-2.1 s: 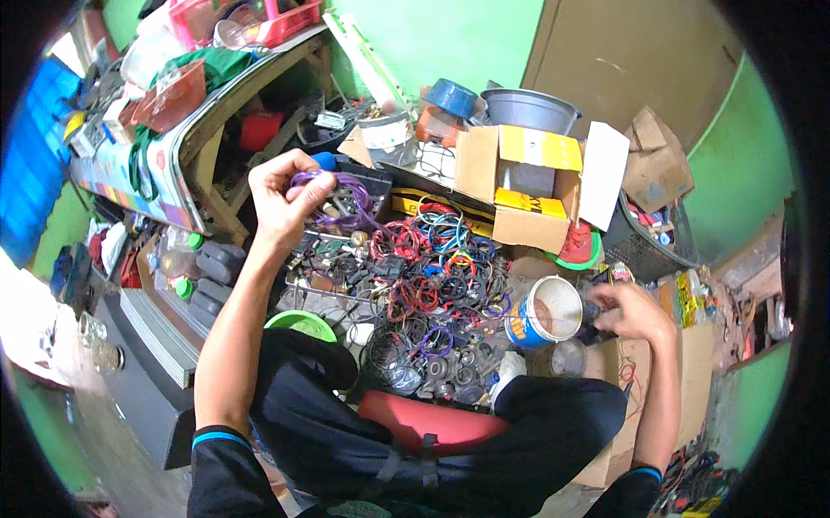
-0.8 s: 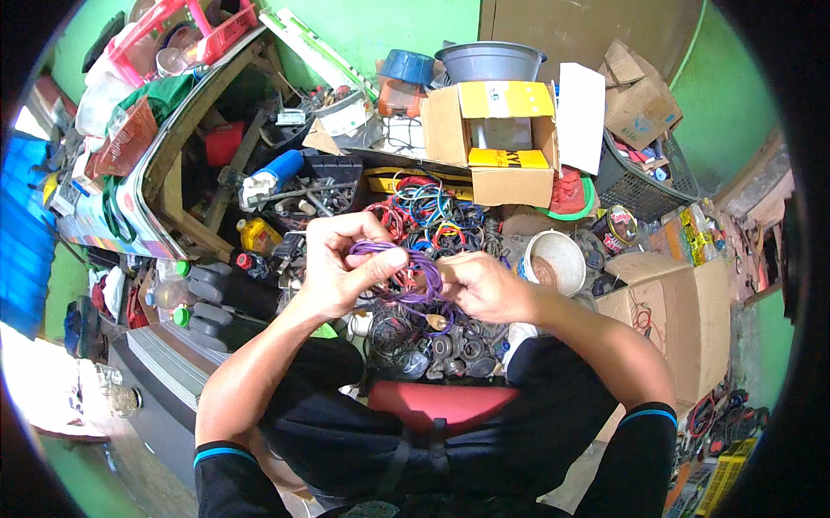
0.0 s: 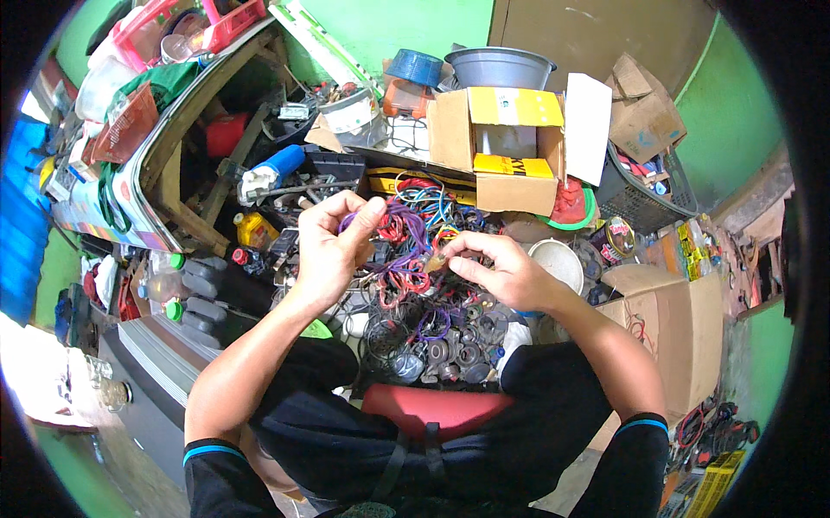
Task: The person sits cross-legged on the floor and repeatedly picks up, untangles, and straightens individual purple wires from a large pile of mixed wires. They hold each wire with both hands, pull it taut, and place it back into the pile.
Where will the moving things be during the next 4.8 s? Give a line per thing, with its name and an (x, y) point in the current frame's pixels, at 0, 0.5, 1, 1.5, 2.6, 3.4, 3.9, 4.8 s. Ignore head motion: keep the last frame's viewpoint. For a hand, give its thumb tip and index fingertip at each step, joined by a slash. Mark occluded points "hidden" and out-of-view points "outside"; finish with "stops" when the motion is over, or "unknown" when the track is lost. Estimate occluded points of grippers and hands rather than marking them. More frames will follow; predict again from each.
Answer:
coiled purple wire: (389, 240) (401, 225) (426, 261) (425, 266) (425, 268) (403, 258) (376, 237) (280, 207)
left hand: (377, 205)/(369, 228) (400, 212)/(393, 226) (442, 266)/(434, 265) (432, 271)/(430, 269) (412, 247)/(398, 265) (404, 235)/(390, 247) (382, 215)/(371, 226) (282, 191)/(273, 198)
right hand: (456, 264)/(450, 261) (455, 270)/(454, 259) (460, 272)/(450, 209) (451, 282)/(438, 253) (482, 232)/(481, 250) (587, 169)/(575, 175) (572, 183)/(563, 193) (627, 195)/(623, 212)

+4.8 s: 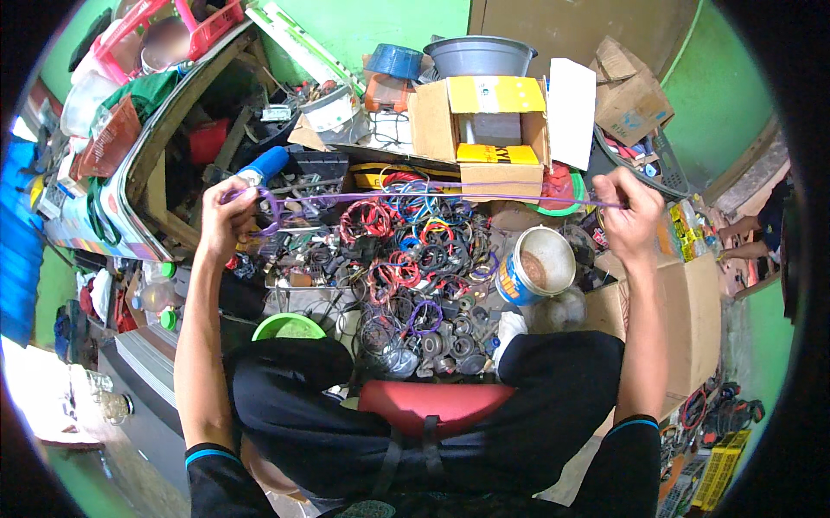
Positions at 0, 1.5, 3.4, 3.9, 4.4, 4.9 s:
coiled purple wire: (255, 211) (213, 219) (279, 216) (345, 250) (314, 220) (373, 232)
left hand: (261, 194)/(252, 202) (214, 196)/(208, 202) (287, 199)/(265, 197) (362, 246)/(332, 240) (311, 198)/(291, 208) (370, 211)/(364, 220)
right hand: (608, 174)/(606, 192) (688, 180)/(686, 194) (559, 176)/(554, 160) (515, 218)/(522, 217) (590, 220)/(592, 210) (445, 240)/(442, 238)

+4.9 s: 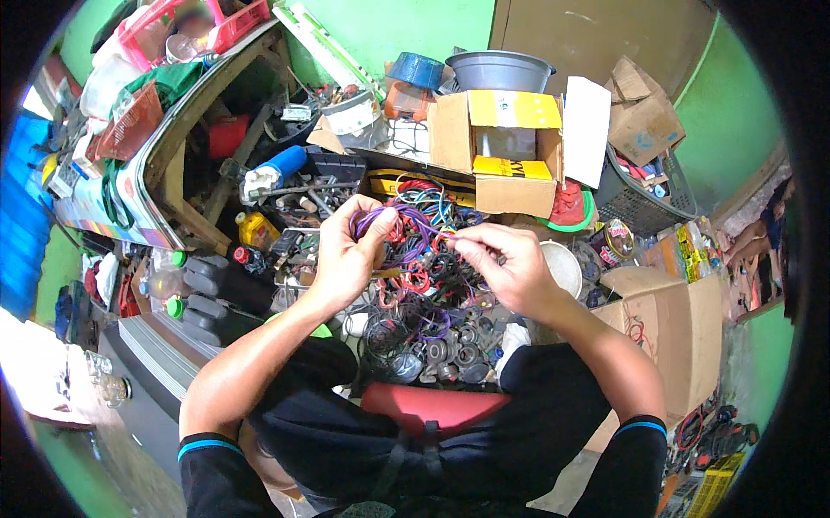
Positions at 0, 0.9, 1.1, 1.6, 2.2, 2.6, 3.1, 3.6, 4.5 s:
coiled purple wire: (393, 234) (421, 287) (424, 283) (427, 274) (427, 268) (406, 242) (386, 215) (335, 206) (322, 216)
left hand: (391, 214)/(385, 222) (430, 256)/(423, 271) (425, 248)/(422, 269) (423, 260)/(429, 267) (418, 236)/(396, 265) (378, 198)/(370, 243) (351, 184)/(355, 209) (311, 176)/(314, 195) (321, 197)/(315, 203)
right hand: (462, 247)/(459, 244) (455, 293)/(446, 292) (459, 267)/(455, 269) (487, 273)/(488, 268) (494, 231)/(496, 239) (540, 200)/(521, 230) (573, 191)/(566, 216) (620, 193)/(619, 197) (570, 250)/(576, 228)

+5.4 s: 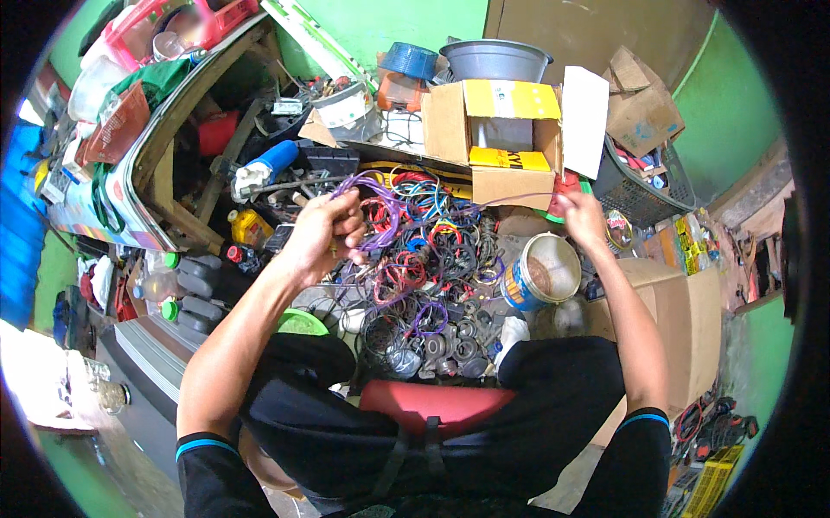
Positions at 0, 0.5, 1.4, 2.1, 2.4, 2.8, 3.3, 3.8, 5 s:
coiled purple wire: (367, 214) (387, 232) (389, 232) (342, 208) (291, 197) (244, 211) (323, 198) (393, 211) (415, 207)
left hand: (354, 190)/(347, 215) (379, 201)/(367, 227) (378, 207)/(369, 230) (322, 184)/(322, 208) (273, 181)/(275, 202) (230, 202)/(229, 216) (315, 185)/(311, 201) (379, 187)/(374, 224) (389, 200)/(402, 199)
right hand: (561, 199)/(562, 202) (461, 268)/(454, 256) (574, 235)/(573, 235) (605, 234)/(610, 235) (652, 248)/(653, 252) (684, 314)/(687, 317) (579, 264)/(569, 253) (473, 236)/(474, 192) (469, 218)/(467, 214)

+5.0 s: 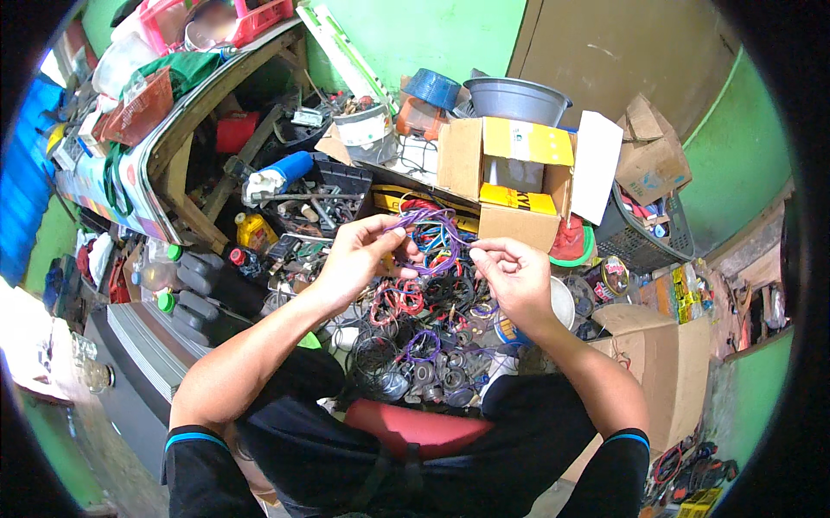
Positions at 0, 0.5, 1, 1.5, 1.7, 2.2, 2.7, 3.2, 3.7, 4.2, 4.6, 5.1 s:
coiled purple wire: (425, 241) (444, 276) (417, 289) (438, 274) (416, 278) (420, 254) (403, 255) (371, 222) (331, 210) (265, 195) (295, 192) (404, 292)
left hand: (401, 232)/(414, 231) (425, 263)/(440, 268) (409, 256)/(417, 273) (422, 242)/(427, 259) (423, 256)/(417, 248) (407, 235)/(400, 234) (399, 226)/(388, 233) (352, 201)/(341, 207) (330, 192)/(323, 192) (265, 173)/(257, 174) (278, 178)/(264, 175) (414, 280)/(394, 263)
right hand: (475, 258)/(473, 253) (463, 279)/(456, 270) (467, 282)/(457, 282) (508, 229)/(498, 242) (507, 260)/(510, 264) (540, 239)/(529, 253) (600, 229)/(586, 248) (630, 215)/(608, 242) (667, 209)/(641, 238) (656, 226)/(654, 251) (571, 325)/(561, 298) (430, 324)/(419, 322)

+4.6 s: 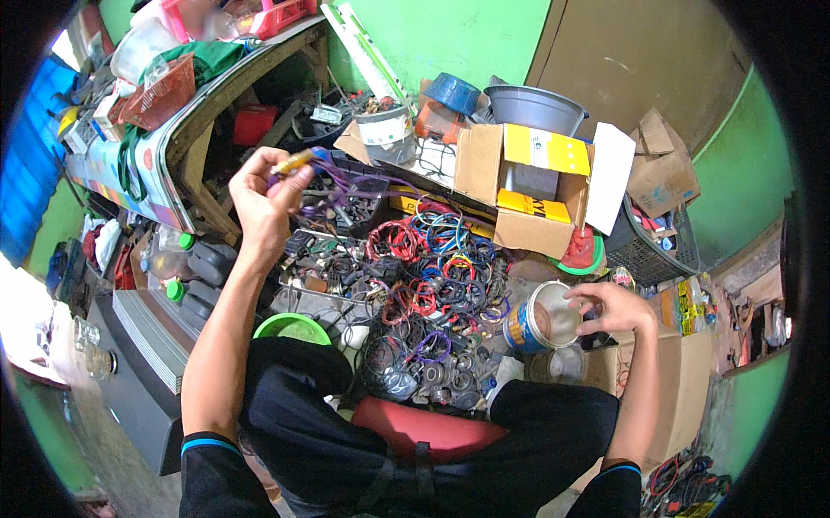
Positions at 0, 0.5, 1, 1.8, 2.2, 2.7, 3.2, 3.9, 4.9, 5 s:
coiled purple wire: (324, 185) (427, 290) (400, 258) (337, 216) (420, 281) (421, 276) (388, 257) (399, 240) (450, 297) (450, 296)
left hand: (308, 170)/(293, 167) (440, 278)/(421, 260) (415, 252)/(396, 238) (331, 200)/(308, 188) (426, 266)/(407, 247) (425, 252)/(406, 248) (397, 237)/(380, 233) (390, 214)/(375, 218) (457, 275)/(450, 275) (455, 273)/(449, 273)
right hand: (582, 329)/(573, 303) (449, 323)/(438, 321) (549, 268)/(552, 273) (616, 278)/(616, 257) (458, 306)/(438, 281) (499, 266)/(491, 253) (560, 273)/(564, 272) (580, 252)/(584, 226) (464, 306)/(466, 287) (465, 306)/(467, 290)

